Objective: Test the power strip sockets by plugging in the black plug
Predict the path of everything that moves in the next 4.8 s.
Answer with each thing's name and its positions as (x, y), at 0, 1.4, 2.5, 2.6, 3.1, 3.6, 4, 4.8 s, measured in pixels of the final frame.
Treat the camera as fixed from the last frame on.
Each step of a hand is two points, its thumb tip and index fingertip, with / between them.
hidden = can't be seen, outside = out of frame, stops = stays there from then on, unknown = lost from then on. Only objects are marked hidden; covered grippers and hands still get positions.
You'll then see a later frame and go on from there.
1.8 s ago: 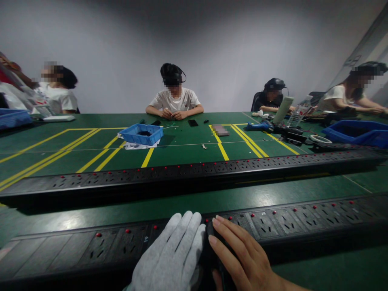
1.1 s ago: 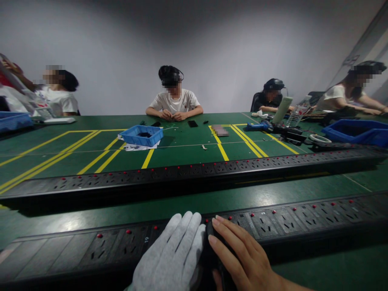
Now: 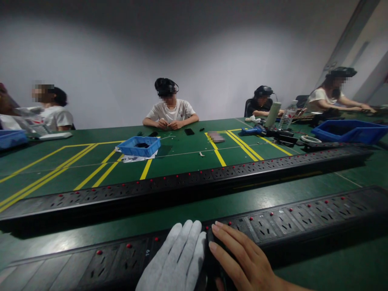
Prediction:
black plug with cord: (213, 238) (214, 243) (215, 239) (215, 240) (215, 257) (218, 238) (237, 233) (244, 238)
right hand: (226, 265)/(211, 247) (225, 272)/(209, 245) (236, 261)/(216, 245) (237, 263)/(216, 244) (231, 270)/(212, 249) (209, 268)/(207, 215) (228, 263)/(225, 222) (244, 247)/(231, 226)

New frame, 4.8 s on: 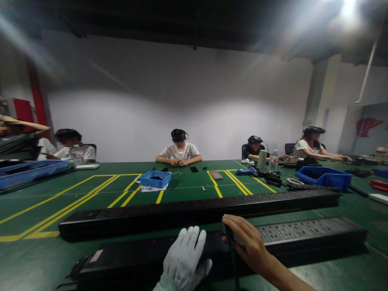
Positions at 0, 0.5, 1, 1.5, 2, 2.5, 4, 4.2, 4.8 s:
black plug with cord: (227, 229) (210, 231) (211, 240) stops
left hand: (208, 255)/(206, 232) (205, 255)/(203, 233) (204, 254)/(205, 234) (203, 255)/(204, 234) (202, 253)/(205, 235) (199, 256)/(204, 236) (202, 253)/(205, 235) stops
right hand: (227, 234)/(220, 221) (209, 237)/(205, 227) (217, 250)/(210, 226) (218, 255)/(208, 232) (214, 263)/(208, 233) (213, 258)/(208, 232) (216, 260)/(207, 232) stops

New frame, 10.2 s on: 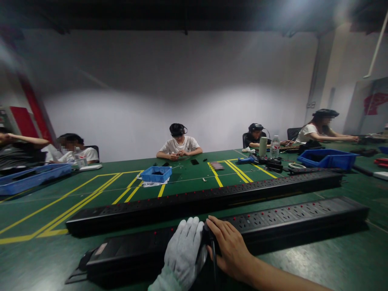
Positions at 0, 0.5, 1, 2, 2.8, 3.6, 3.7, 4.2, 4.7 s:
black plug with cord: (209, 230) (208, 230) (208, 230) (199, 228) (194, 216) (190, 232) stops
left hand: (200, 242)/(202, 224) (200, 241)/(202, 224) (200, 241)/(201, 224) (184, 244)/(180, 224) (184, 244)/(179, 224) (183, 243)/(179, 223) (184, 244)/(179, 223) (185, 244)/(185, 224) (183, 243)/(185, 224)
right hand: (215, 245)/(206, 221) (215, 245)/(206, 221) (215, 244)/(205, 222) (202, 233)/(195, 225) (193, 218)/(188, 213) (199, 238)/(188, 227) (199, 242)/(188, 228) (199, 247)/(187, 225) (202, 246)/(188, 225)

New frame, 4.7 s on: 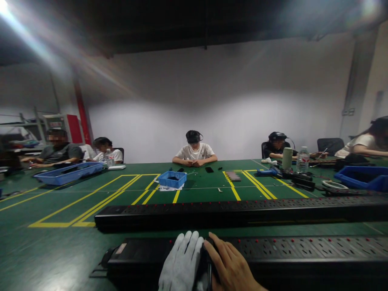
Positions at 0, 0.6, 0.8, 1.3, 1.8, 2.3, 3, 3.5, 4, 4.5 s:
left hand: (199, 260)/(202, 238) (200, 260)/(202, 239) (196, 261)/(200, 241) (200, 261)/(201, 241) (196, 262)/(200, 242) (202, 259)/(202, 241) (200, 260)/(201, 241) (196, 260)/(199, 243) (195, 261)/(196, 246) (196, 261)/(197, 240)
right hand: (219, 268)/(204, 240) (218, 268)/(204, 240) (217, 268)/(204, 240) (220, 271)/(204, 241) (220, 270)/(205, 241) (216, 267)/(204, 240) (211, 269)/(204, 240) stops

